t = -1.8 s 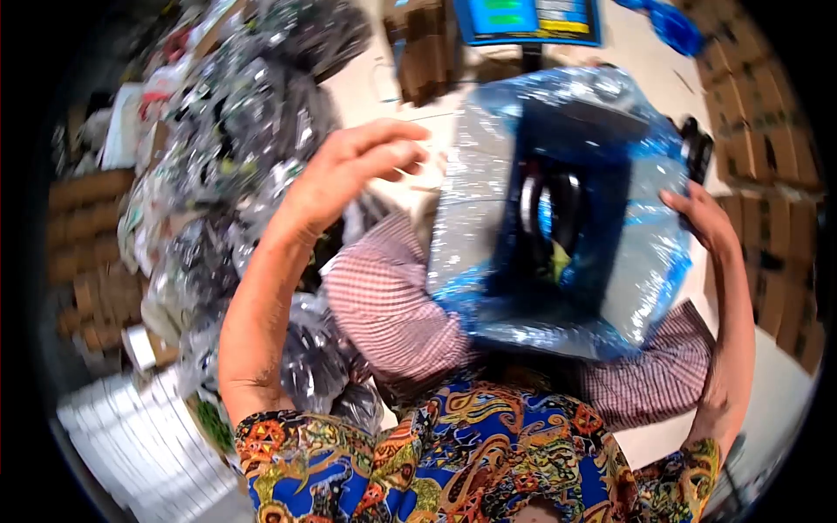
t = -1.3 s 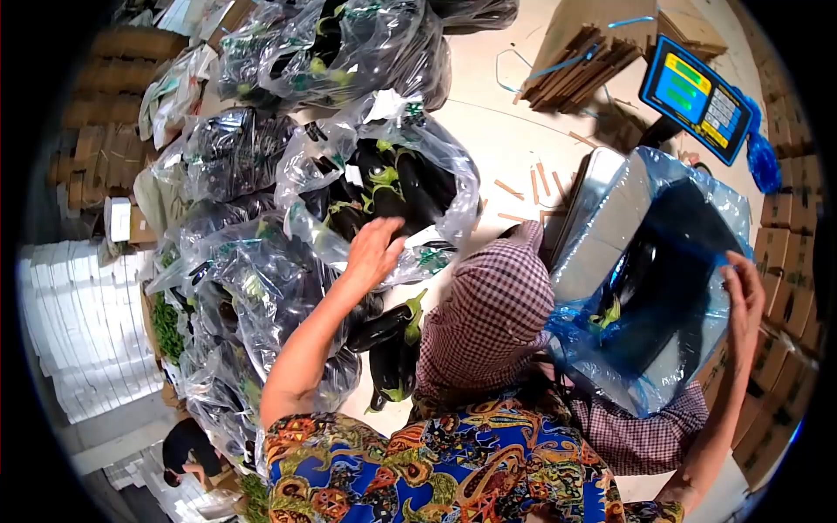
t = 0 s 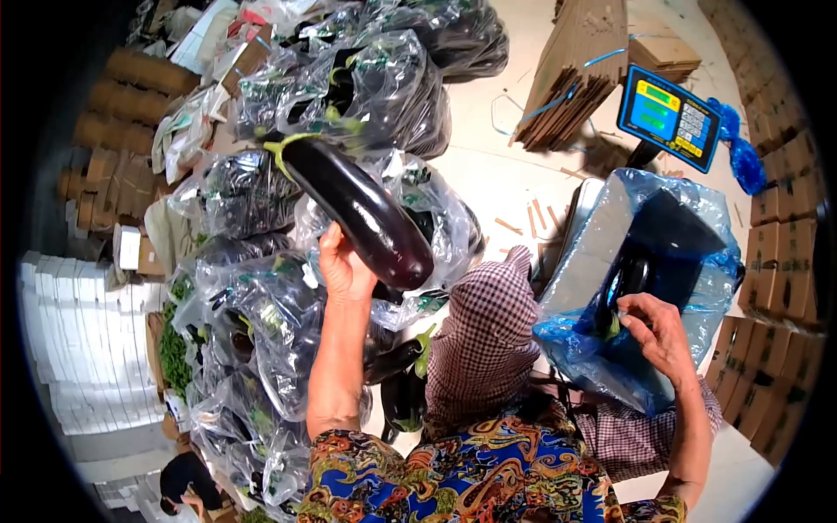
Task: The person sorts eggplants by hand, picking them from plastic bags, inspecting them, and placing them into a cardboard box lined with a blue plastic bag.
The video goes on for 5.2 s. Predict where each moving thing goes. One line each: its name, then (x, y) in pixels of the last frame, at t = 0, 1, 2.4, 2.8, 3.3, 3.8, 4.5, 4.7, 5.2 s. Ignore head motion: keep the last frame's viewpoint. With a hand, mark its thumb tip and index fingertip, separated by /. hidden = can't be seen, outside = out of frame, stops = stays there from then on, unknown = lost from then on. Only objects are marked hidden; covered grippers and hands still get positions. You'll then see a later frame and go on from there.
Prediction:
cardboard box lined with blue plastic: (641, 281) (641, 281) (632, 292) (629, 294) stops
large eggplant with long green stem: (356, 209) (665, 293) (619, 307) (613, 301) (636, 318) (631, 295) (626, 289) (638, 290) (759, 284)
left hand: (333, 225)/(357, 185) (701, 244)/(668, 210) (585, 247)/(614, 201) (586, 251)/(610, 203) (585, 251)/(608, 204) (580, 242)/(612, 200) (591, 250)/(613, 202) (591, 247)/(615, 201) (594, 209)/(601, 171)
right hand: (627, 318)/(626, 305) (687, 297)/(660, 277) (624, 299)/(625, 300) (599, 311)/(620, 300) (634, 327)/(633, 312) (619, 316)/(628, 293) (612, 315)/(624, 293) (621, 328)/(631, 295) (740, 325)/(749, 286)

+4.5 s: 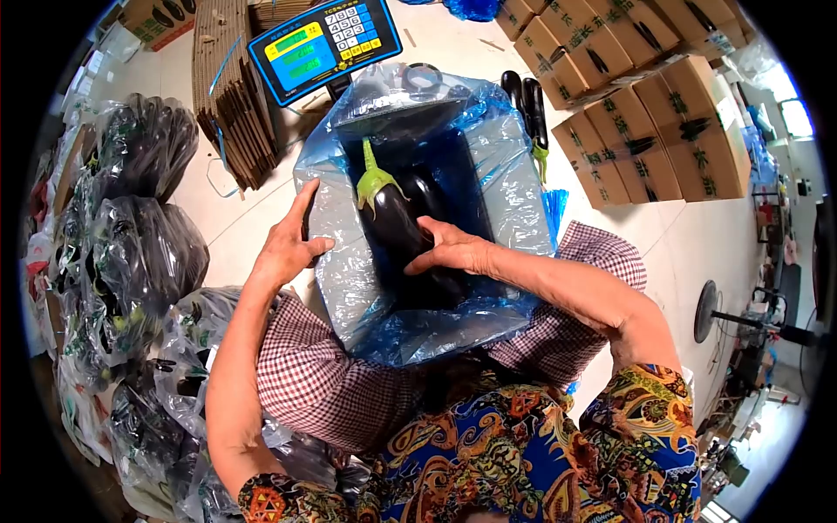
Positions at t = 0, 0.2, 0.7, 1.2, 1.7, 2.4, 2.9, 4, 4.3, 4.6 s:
large eggplant with long green stem: (405, 233) (405, 233) (523, 106) (612, 94) (608, 134) (557, 105) (541, 109) hidden hidden hidden
clear plastic bag of eggplants: (196, 343) (196, 343) (196, 343) hidden hidden hidden hidden (226, 376) (220, 388) (220, 388)
left hand: (330, 248)/(315, 184) (329, 243)/(315, 181) (296, 217)/(276, 175) (585, 148)/(553, 35) (618, 187)/(645, 186) (522, 205)/(538, 178) (497, 223)/(510, 203) (228, 414)/(219, 408) (296, 436)/(265, 418) (235, 423)/(210, 420)
right hand: (409, 271)/(411, 233) (417, 287)/(409, 238) (523, 184)/(506, 119) (587, 145)/(594, 94) (631, 160)/(611, 154) (552, 120)/(556, 112) (537, 117)/(542, 117) (537, 89)/(523, 85) (457, 170)/(449, 162) (444, 227)/(434, 212)

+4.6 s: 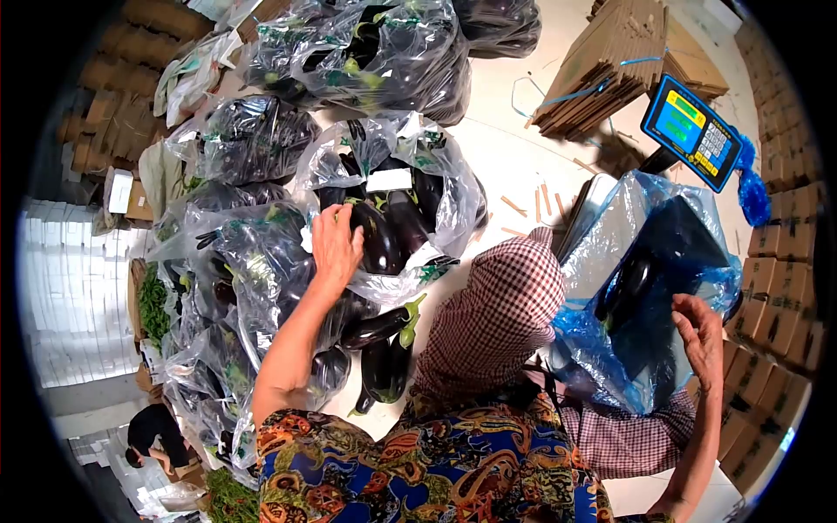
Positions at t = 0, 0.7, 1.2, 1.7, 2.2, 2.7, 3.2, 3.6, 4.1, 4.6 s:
eggplant with yellow scar at tip: hidden (347, 191) (591, 201) (679, 289) (688, 289) (407, 295) (390, 332) (441, 294) (646, 321) (665, 334)
left hand: (360, 230)/(348, 204) (323, 218)/(332, 205) (523, 277)/(529, 219) (645, 347)/(641, 291) (648, 340)/(635, 296) (375, 350)/(375, 314) (376, 366)/(369, 342) (380, 352)/(372, 318) (546, 381)/(570, 290) (631, 367)/(634, 320)
right hand: (677, 314)/(678, 301) (672, 320)/(671, 307) (675, 329)/(674, 314) (689, 316)/(668, 281) (699, 320)/(690, 268) (647, 304)/(638, 292) (631, 303)/(623, 295) (633, 332)/(635, 290) (678, 363)/(668, 293) (649, 380)/(649, 322)

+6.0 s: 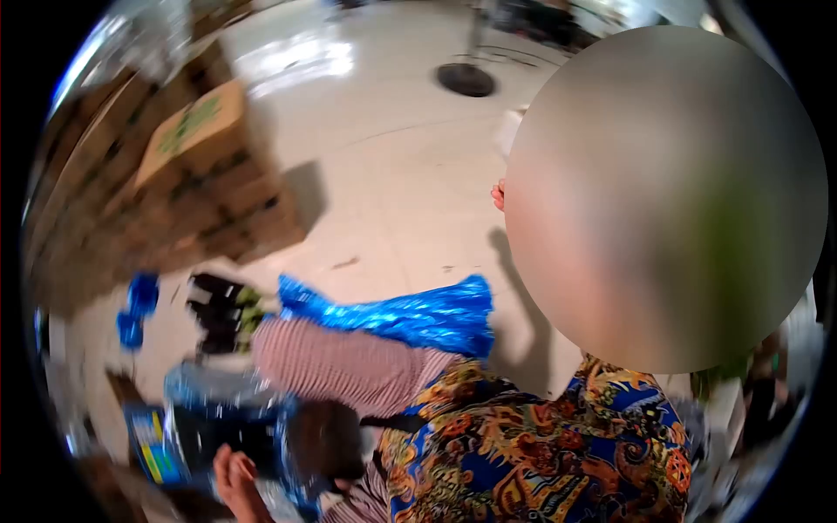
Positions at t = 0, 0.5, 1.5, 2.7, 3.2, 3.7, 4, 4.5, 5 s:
cardboard box lined with blue plastic: (235, 438) (239, 438) (246, 437) (249, 452) (253, 446) stops
curved eggplant with scratched skin: hidden hidden hidden outside outside outside (217, 516) (228, 503) (212, 504)
left hand: (233, 460)/(229, 446) outside outside outside outside outside/(191, 522) (197, 520)/(203, 516) (198, 505)/(206, 500) (193, 506)/(196, 492)
right hand: (503, 181)/(500, 182) (247, 457)/(242, 451) (311, 484)/(310, 497) (292, 519)/(281, 513) outside (199, 480)/(227, 514) (212, 471)/(225, 492) (223, 461)/(233, 482) (257, 501)/(216, 462)

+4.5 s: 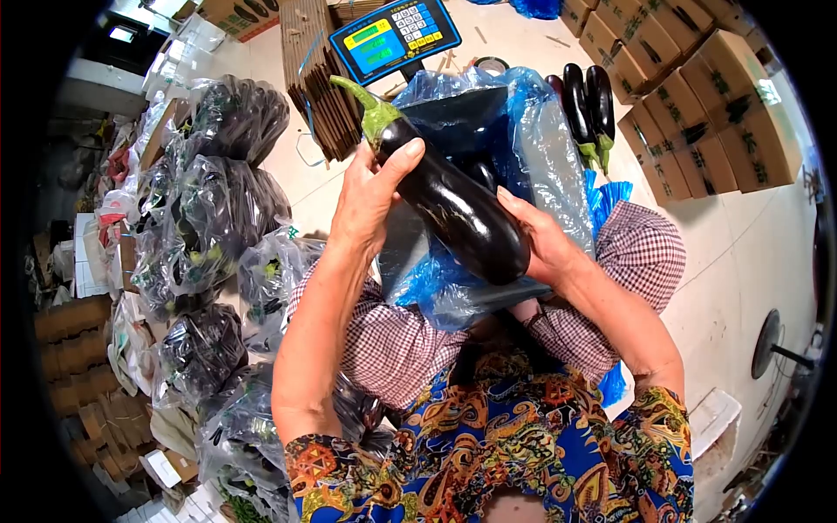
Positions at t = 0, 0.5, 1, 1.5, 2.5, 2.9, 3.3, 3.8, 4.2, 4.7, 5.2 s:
curved eggplant with scratched skin: (449, 203) (446, 183) (444, 171) (439, 195) (419, 203) (438, 196) (271, 272) (368, 402) stops
clear plastic bag of eggplants: (279, 281) (279, 281) (279, 281) (279, 281) (279, 281) (279, 281) (279, 281) (279, 281) (279, 281) (295, 306) (273, 305)
left hand: (414, 144)/(403, 142) (419, 141)/(423, 134) (422, 170)/(418, 110) (402, 144)/(401, 120) (313, 151)/(362, 159) (349, 150)/(385, 148) (226, 257)/(223, 220) (377, 410)/(360, 391) (288, 382)/(281, 378) (384, 319)/(380, 303) (375, 285)/(370, 278)
right hand: (503, 184)/(461, 192) (471, 251)/(490, 168) (468, 251)/(519, 153) (514, 175)/(445, 195) (475, 188)/(414, 196) (496, 168)/(424, 189) (405, 271)/(382, 223) (396, 255)/(394, 238) (346, 262)/(347, 249) (317, 287)/(300, 286) (350, 274)/(331, 274)

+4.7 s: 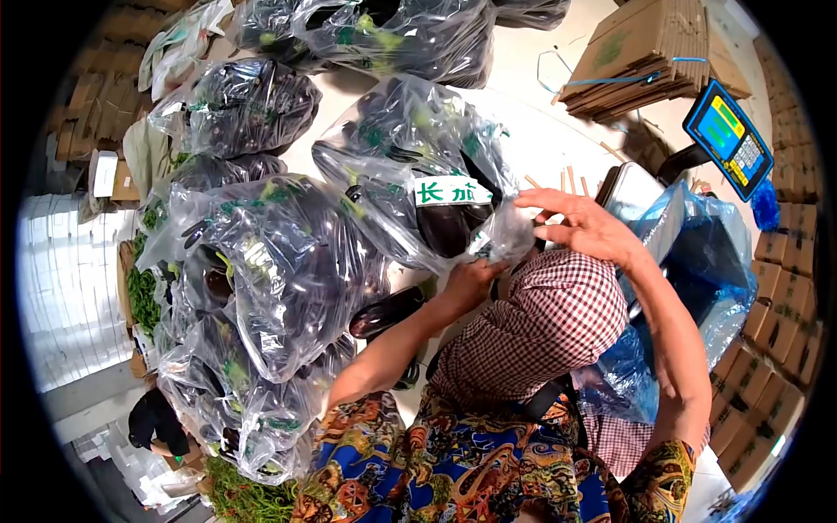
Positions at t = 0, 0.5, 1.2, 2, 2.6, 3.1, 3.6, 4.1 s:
plump purple eggplant: (442, 229) (442, 229) (442, 229) (456, 225) (604, 120) (714, 221) (717, 235) (711, 261)
clear plastic bag of eggplants: (421, 177) (431, 163) (447, 145) (653, 221) stops
left hand: (490, 279)/(503, 264) (523, 251)/(523, 240) (331, 140)/(333, 135) (437, 227)/(476, 201) (587, 116)/(601, 61) (728, 221)/(709, 163) (732, 226)/(724, 179) (741, 210)/(731, 182)
right hand: (542, 235)/(518, 207) (531, 230)/(511, 206) (524, 197)/(529, 177) (565, 159)/(553, 153) (703, 238)/(684, 201) (699, 314)/(766, 278) (690, 325)/(745, 284) (732, 313)/(703, 284)

